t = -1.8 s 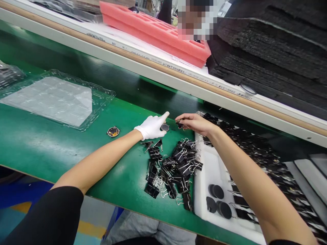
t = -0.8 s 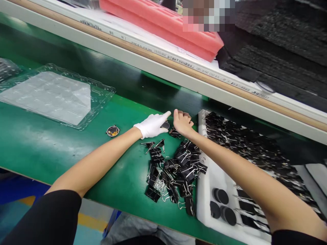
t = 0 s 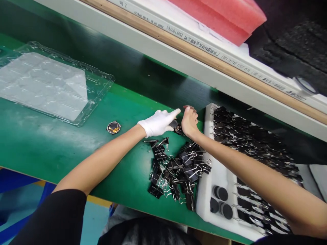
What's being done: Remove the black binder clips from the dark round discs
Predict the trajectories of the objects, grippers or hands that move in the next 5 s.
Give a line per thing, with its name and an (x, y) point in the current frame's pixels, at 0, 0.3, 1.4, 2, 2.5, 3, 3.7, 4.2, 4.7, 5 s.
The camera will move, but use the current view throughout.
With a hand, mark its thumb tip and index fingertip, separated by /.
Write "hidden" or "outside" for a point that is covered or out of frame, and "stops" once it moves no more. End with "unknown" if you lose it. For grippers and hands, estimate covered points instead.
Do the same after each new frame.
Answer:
black binder clip: (179, 129) (180, 131) (179, 128) (179, 127) (171, 124) (170, 124) (166, 121) (170, 120) (174, 121) (173, 118)
black binder clip: hidden hidden hidden hidden (192, 150) (189, 130) (180, 125) (181, 126) (181, 126) (180, 122)
left hand: (172, 128)/(180, 111) (172, 129)/(182, 111) (175, 132)/(185, 109) (175, 130)/(184, 110) (170, 132)/(181, 123) (171, 132)/(175, 120) (170, 129)/(172, 119) (174, 125)/(174, 117) (176, 126)/(177, 117) (177, 115)/(175, 114)
right hand: (188, 106)/(182, 108) (190, 107)/(184, 108) (188, 107)/(184, 107) (187, 105)/(183, 106) (193, 153)/(188, 150) (195, 129)/(191, 129) (184, 101)/(184, 104) (189, 107)/(184, 106) (189, 105)/(184, 105) (191, 99)/(178, 108)

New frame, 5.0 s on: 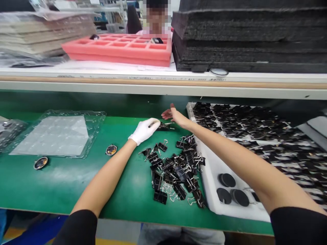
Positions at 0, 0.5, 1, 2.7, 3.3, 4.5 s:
round watch part with dark disc: (161, 127) (158, 127) (240, 141) hidden hidden hidden
black binder clip: (158, 126) (155, 127) (230, 140) hidden hidden hidden
black binder clip: (165, 127) (161, 127) (251, 141) hidden hidden hidden
round watch part with orange circuit: (111, 150) (111, 150) (111, 150) (112, 149) (152, 131) (154, 133)
dark round disc: (228, 180) (228, 180) (228, 180) hidden (191, 133) (153, 131)
left hand: (160, 122)/(159, 123) (153, 115)/(150, 129) (158, 119)/(160, 123) (112, 150)/(108, 137) (155, 135)/(150, 130) (156, 136)/(157, 127)
right hand: (165, 106)/(161, 116) (161, 128)/(161, 127) (235, 143)/(229, 137) unknown

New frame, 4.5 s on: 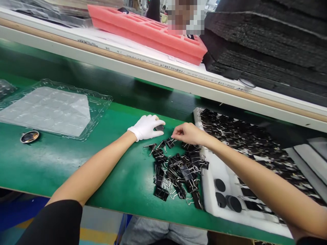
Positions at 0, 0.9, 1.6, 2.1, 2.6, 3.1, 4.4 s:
dark round disc: (159, 127) (159, 127) (165, 131) (163, 131) (157, 128) (159, 129) (166, 129)
black binder clip: (170, 143) (171, 133) (171, 134) (167, 132) (160, 129) (153, 127) (161, 130)
black binder clip: hidden hidden hidden hidden (179, 131) (171, 129) hidden
left hand: (162, 133)/(164, 124) (162, 131)/(163, 117) (167, 136)/(169, 121) (165, 135)/(167, 119) (161, 138)/(164, 120) (160, 137)/(158, 121) (170, 135)/(163, 127)
right hand: (172, 136)/(174, 139) (168, 110)/(169, 111) (174, 111)/(173, 113) (175, 106)/(174, 110) (181, 127)/(184, 132) (172, 117)/(175, 119) unknown

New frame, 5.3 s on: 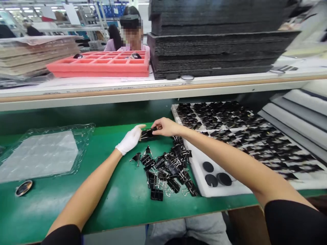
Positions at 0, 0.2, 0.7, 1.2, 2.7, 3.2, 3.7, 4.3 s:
round watch part with orange circuit: (148, 134) (189, 122) (203, 136) (204, 136) hidden hidden hidden hidden
dark round disc: (148, 133) (189, 120) hidden hidden hidden hidden hidden hidden
black binder clip: (144, 135) (183, 122) (197, 135) (197, 136) hidden hidden hidden hidden
black binder clip: (152, 132) (195, 120) (209, 136) (209, 136) hidden hidden hidden hidden
round watch part with orange circuit: (24, 188) hidden hidden hidden (29, 189) (117, 166) (141, 139) (149, 137)
dark round disc: hidden hidden hidden hidden hidden hidden (226, 167) (149, 134)
left hand: (139, 128)/(144, 126) (138, 126)/(142, 122) (142, 127)/(144, 126) (142, 128)/(143, 125) (42, 185)/(29, 183) (121, 168)/(115, 158) (146, 141)/(137, 138) (154, 140)/(148, 135)
right hand: (153, 132)/(152, 129) (190, 124)/(186, 118) (207, 139)/(204, 136) (207, 140)/(205, 137) unknown

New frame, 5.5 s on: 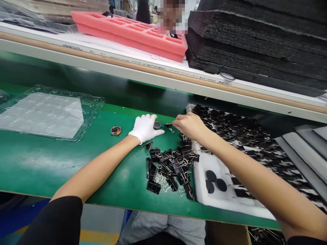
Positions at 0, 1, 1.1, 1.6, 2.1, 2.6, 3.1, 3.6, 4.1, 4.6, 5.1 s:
round watch part with orange circuit: (157, 127) (158, 129) (158, 129) (161, 129) (160, 127) (158, 126) (157, 124) (158, 126) (159, 127) (162, 128) (164, 128)
dark round disc: (157, 125) (158, 128) (158, 127) (161, 128) (160, 126) (160, 126) (159, 125) (159, 125) (159, 126) (163, 127) (164, 127)
black binder clip: (169, 126) (166, 130) (166, 130) (166, 130) (163, 126) (159, 126) (155, 126) (154, 125) (154, 126) (157, 127) (159, 127)
black binder clip: (149, 145) (149, 145) (149, 145) (149, 145) (149, 145) (147, 142) (168, 117) (168, 129) stops
left hand: (162, 131)/(156, 119) (161, 133)/(156, 126) (161, 133)/(156, 126) (166, 133)/(158, 127) (163, 130)/(156, 124) (153, 129)/(160, 118) (161, 126)/(158, 119) (160, 130)/(154, 123) (159, 131)/(157, 123) (163, 132)/(159, 124) (164, 133)/(160, 125)
right hand: (176, 125)/(174, 129) (163, 110)/(163, 114) (164, 111)/(164, 114) (166, 111)/(164, 113) (160, 110)/(160, 108) (150, 145)/(147, 138) (167, 116)/(166, 116) (164, 127)/(161, 121) (162, 107)/(164, 111) (169, 109)/(167, 109) (168, 109)/(167, 110)

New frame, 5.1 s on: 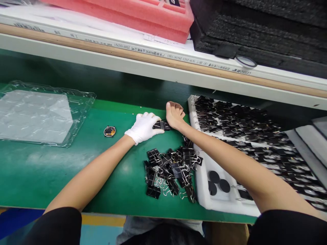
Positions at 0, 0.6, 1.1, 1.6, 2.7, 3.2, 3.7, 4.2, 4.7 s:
round watch part with orange circuit: (163, 125) (160, 121) (257, 138) (226, 159) hidden hidden hidden hidden hidden
dark round disc: (163, 125) (160, 119) (258, 137) (227, 158) hidden hidden hidden hidden hidden
black binder clip: (158, 125) (157, 121) (246, 136) (218, 157) hidden hidden hidden hidden hidden
black binder clip: (168, 126) (166, 120) (273, 142) (236, 162) hidden hidden hidden hidden hidden
round watch part with orange circuit: (109, 131) (109, 131) (109, 131) (109, 131) hidden (129, 132) (162, 129) (160, 133) (160, 132)
dark round disc: (214, 177) (214, 177) (214, 177) (214, 177) hidden (220, 181) (203, 150) (172, 130) (164, 130)
left hand: (163, 131)/(159, 122) (158, 119)/(156, 121) (158, 120)/(160, 120) (160, 121)/(160, 121) (134, 116)/(132, 104) (135, 136)/(130, 122) (161, 128)/(159, 120) (163, 140)/(160, 126) (155, 127)/(159, 121)
right hand: (168, 103)/(166, 104) (169, 98)/(162, 108) (245, 141)/(235, 131) (231, 159)/(226, 154) (217, 181)/(214, 173) (223, 186)/(216, 180) (211, 154)/(200, 150) (174, 132)/(170, 130) (172, 131)/(167, 132)

